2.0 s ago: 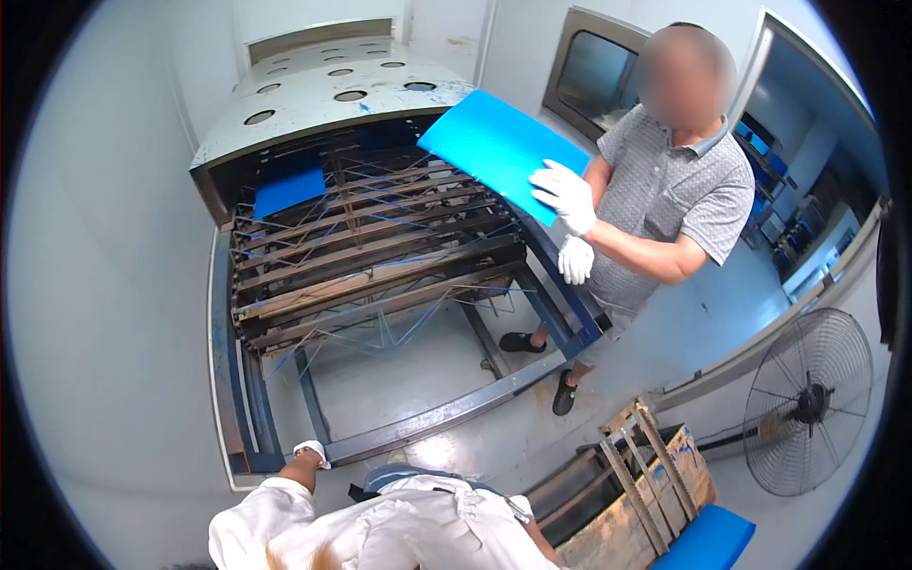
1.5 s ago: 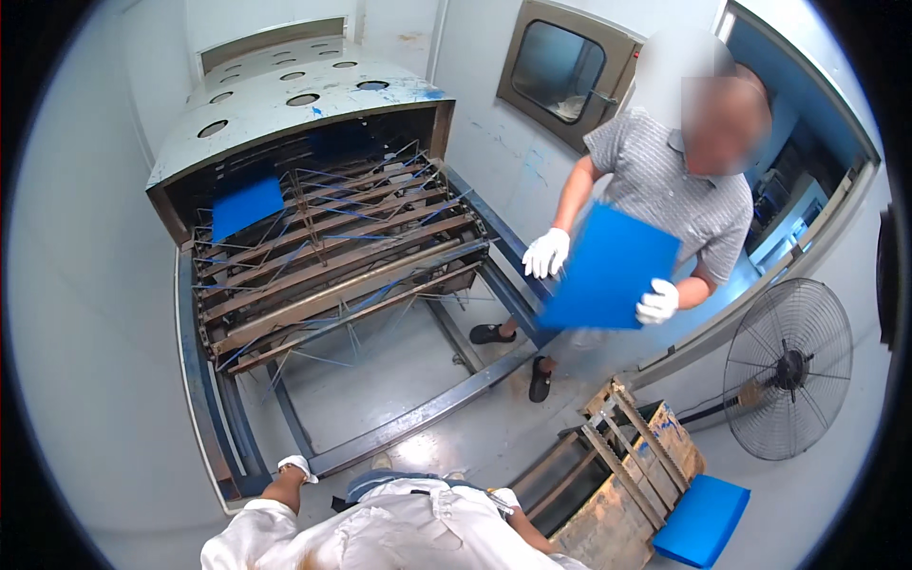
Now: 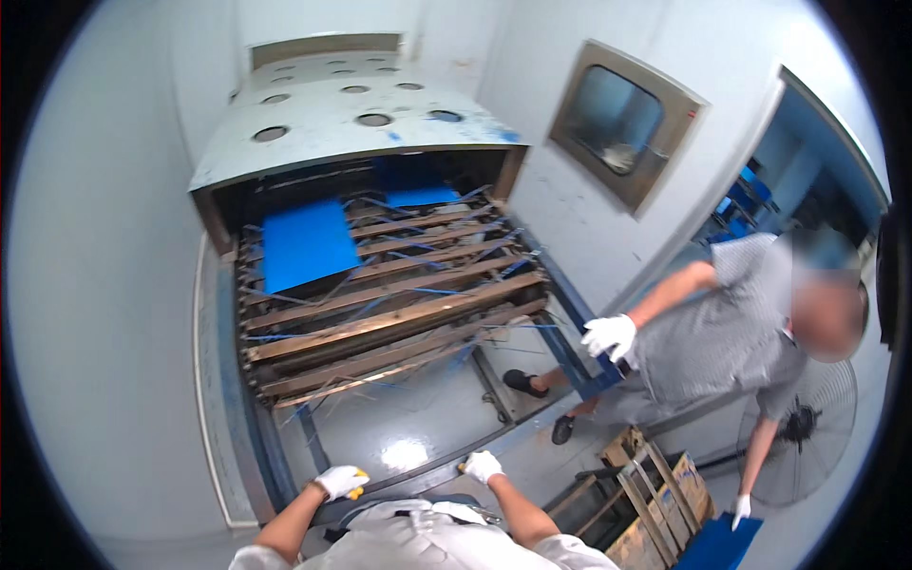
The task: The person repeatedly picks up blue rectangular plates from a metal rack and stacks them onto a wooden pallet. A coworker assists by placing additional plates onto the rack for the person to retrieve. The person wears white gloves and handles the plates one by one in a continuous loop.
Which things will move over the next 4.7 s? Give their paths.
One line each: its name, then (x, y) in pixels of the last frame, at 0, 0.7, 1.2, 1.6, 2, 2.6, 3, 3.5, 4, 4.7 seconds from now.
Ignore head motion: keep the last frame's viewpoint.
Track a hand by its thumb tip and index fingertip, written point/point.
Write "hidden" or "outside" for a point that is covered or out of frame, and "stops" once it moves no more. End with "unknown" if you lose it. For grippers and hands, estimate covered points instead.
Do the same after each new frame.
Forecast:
blue rectangular plate: (308, 244) (307, 249) (379, 242) (479, 419) (654, 467) (731, 546) (720, 545) (719, 557) stops
left hand: (368, 480)/(366, 484) (373, 472)/(370, 462) (376, 466)/(379, 462) (427, 408)/(424, 388) (542, 446)/(551, 446) (536, 491)/(540, 494) (522, 502)/(525, 506) (522, 511)/(526, 513) (506, 494)/(514, 501) (477, 501)/(484, 498)
right hand: (462, 466)/(472, 467) (321, 286)/(313, 288) (430, 328)/(431, 318) (548, 449)/(539, 431) (648, 506)/(653, 497) (696, 569)/outside outside (637, 562)/(631, 564) (561, 553)/(563, 549) (523, 531)/(521, 531)

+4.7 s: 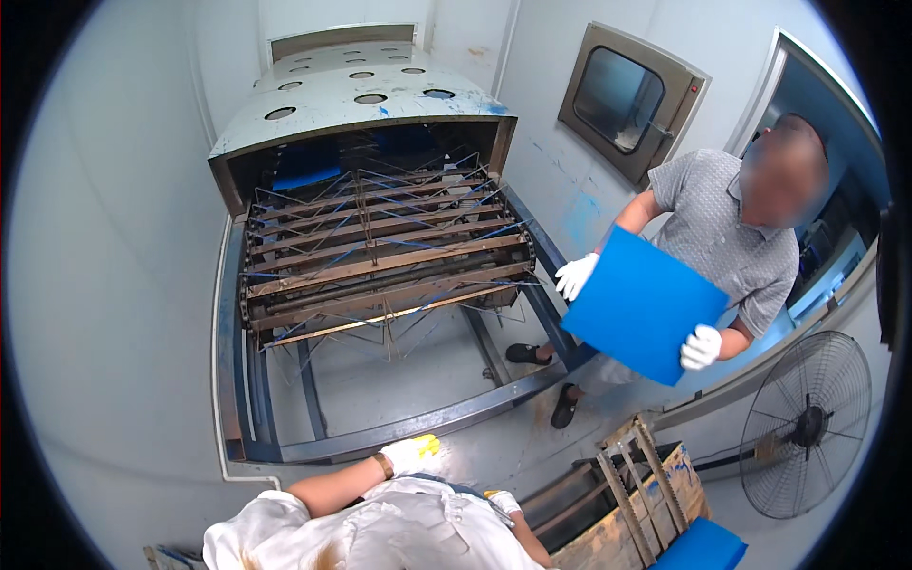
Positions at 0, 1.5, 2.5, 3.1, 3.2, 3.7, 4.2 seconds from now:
left hand: (423, 439)/(431, 438) (407, 412)/(414, 419) (405, 408)/(415, 414) (409, 420)/(418, 418) (413, 420)/(421, 418) (412, 421)/(421, 423) (392, 421)/(404, 418)

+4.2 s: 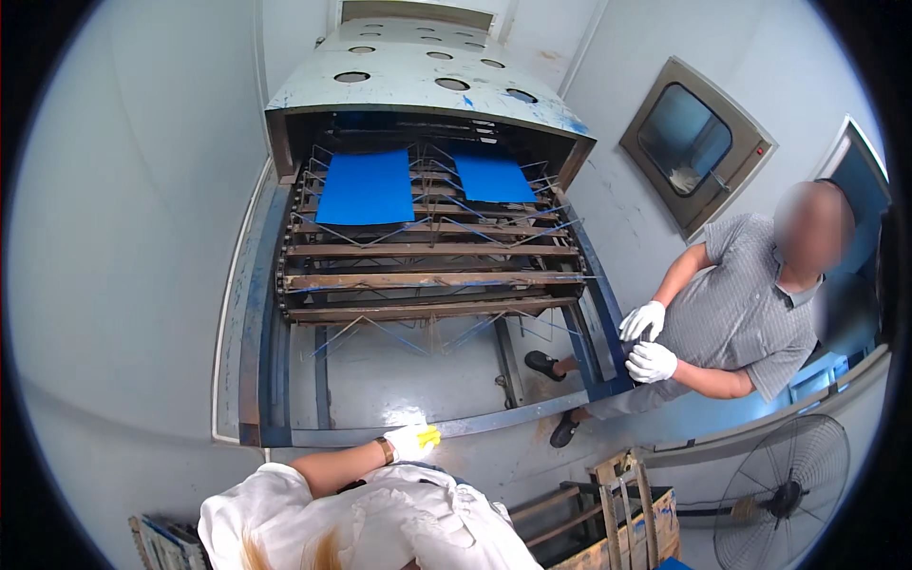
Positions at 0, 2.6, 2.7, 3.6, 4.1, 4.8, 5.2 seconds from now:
blue rectangular plate: (366, 187) (676, 567) outside outside stops
left hand: (428, 441)/(439, 439) (553, 504)/(556, 508) (547, 502)/(550, 505) (523, 492)/(526, 500) (510, 493)/(516, 494) (468, 452)/(475, 450) (461, 441)/(469, 442)
right hand: (477, 506)/(475, 510) outside outside outside (555, 538)/(549, 534) (490, 515)/(490, 517) (485, 512)/(483, 514)

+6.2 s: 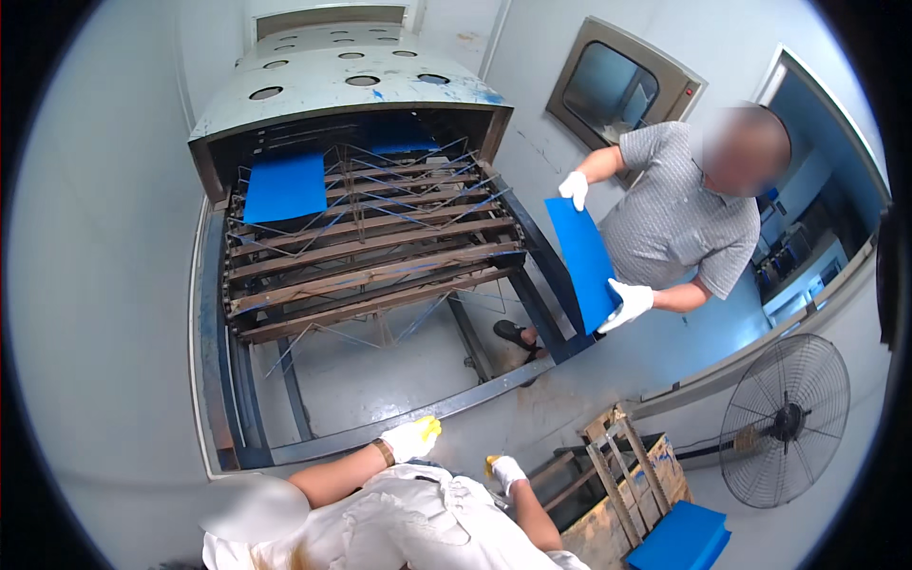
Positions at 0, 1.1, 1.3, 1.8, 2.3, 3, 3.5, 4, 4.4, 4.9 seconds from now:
blue rectangular plate: (285, 187) (285, 187) (285, 187) (321, 218) (563, 402) (692, 537) (683, 535) stops
left hand: (432, 439)/(437, 430) (339, 392)/(341, 390) (325, 397)/(323, 392) (328, 399)/(324, 397) (405, 404)/(412, 412) (492, 443)/(496, 450) (493, 453)/(495, 461) (473, 443)/(479, 448) (435, 440)/(442, 439) (423, 423)/(433, 427)
right hand: (487, 463)/(487, 466) (378, 381)/(376, 387) (299, 263)/(290, 265) (347, 274)/(350, 272) (588, 459)/(595, 443) (671, 555)/(666, 558) (634, 557)/(624, 563) (533, 492)/(526, 491) (498, 500)/(500, 500) (489, 493)/(484, 499)

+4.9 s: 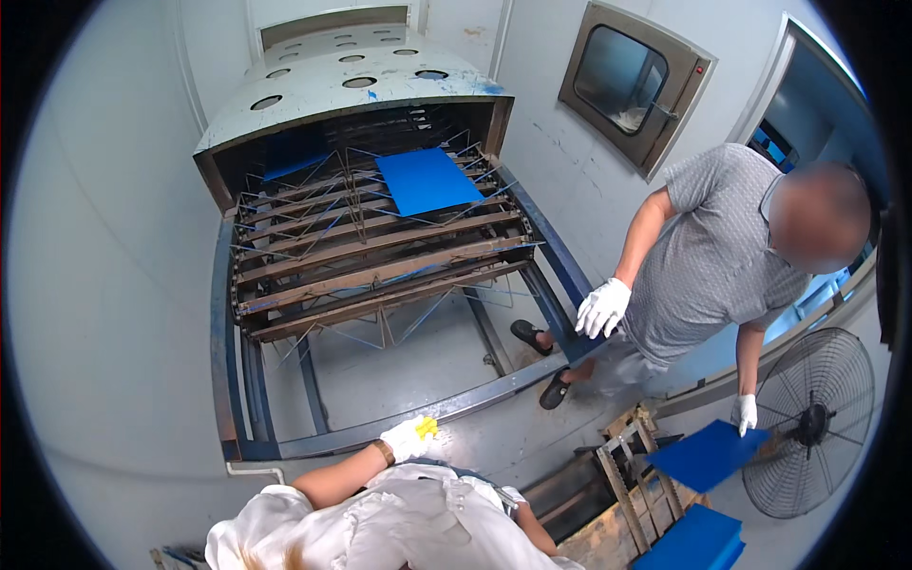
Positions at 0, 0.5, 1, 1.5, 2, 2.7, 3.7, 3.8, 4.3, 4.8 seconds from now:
blue rectangular plate: (426, 181) (426, 181) (439, 197) (457, 204) (497, 390) (696, 542) (685, 546) stops
left hand: (419, 416)/(429, 420) (402, 417)/(408, 412) (359, 387)/(361, 382) (370, 372)/(376, 365) (469, 373)/(475, 358) (497, 430)/(505, 441) (467, 437)/(473, 437) (456, 431)/(462, 431) (366, 391)/(366, 404) (333, 387)/(337, 395)
right hand: (492, 492)/(486, 497) (494, 358)/(486, 361) (454, 207)/(445, 210) (468, 272)/(471, 270) (559, 445)/(557, 428) (661, 560)/(656, 564) (610, 520)/(604, 521) (609, 486)/(603, 486) (383, 348)/(377, 359) (299, 250)/(289, 256)

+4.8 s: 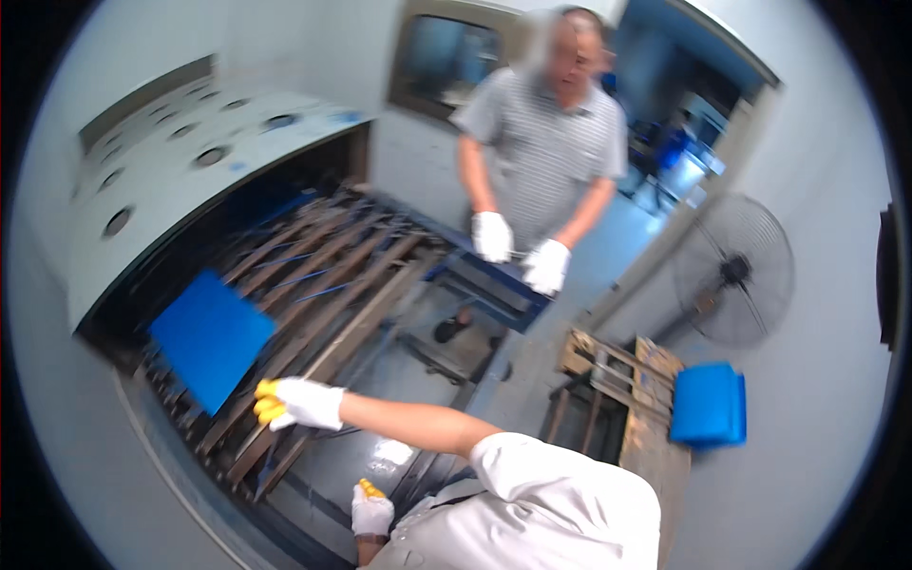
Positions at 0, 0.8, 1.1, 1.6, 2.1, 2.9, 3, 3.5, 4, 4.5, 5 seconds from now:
blue rectangular plate: (211, 339) (283, 333) (444, 355) (613, 386) (676, 380) (694, 405) (697, 408) (697, 408) (697, 408) hidden hidden
left hand: (357, 487)/(367, 491) (335, 465)/(346, 457) (363, 392)/(393, 374) (564, 344)/(585, 345) (603, 401)/(609, 408) (547, 440)/(557, 444) (547, 440)/(556, 444) (546, 449)/(553, 450) (510, 456)/(517, 455) (494, 450)/(501, 448) (491, 451)/(498, 448)
right hand: (268, 388)/(261, 399) (322, 363)/(320, 370) (506, 380)/(492, 366) (647, 406)/(643, 394) (678, 419)/(675, 422) (677, 437)/(674, 443) (667, 444)/(665, 450) (585, 439)/(578, 446) (666, 389)/(655, 396) (745, 374)/(733, 368) (756, 379)/(745, 370)

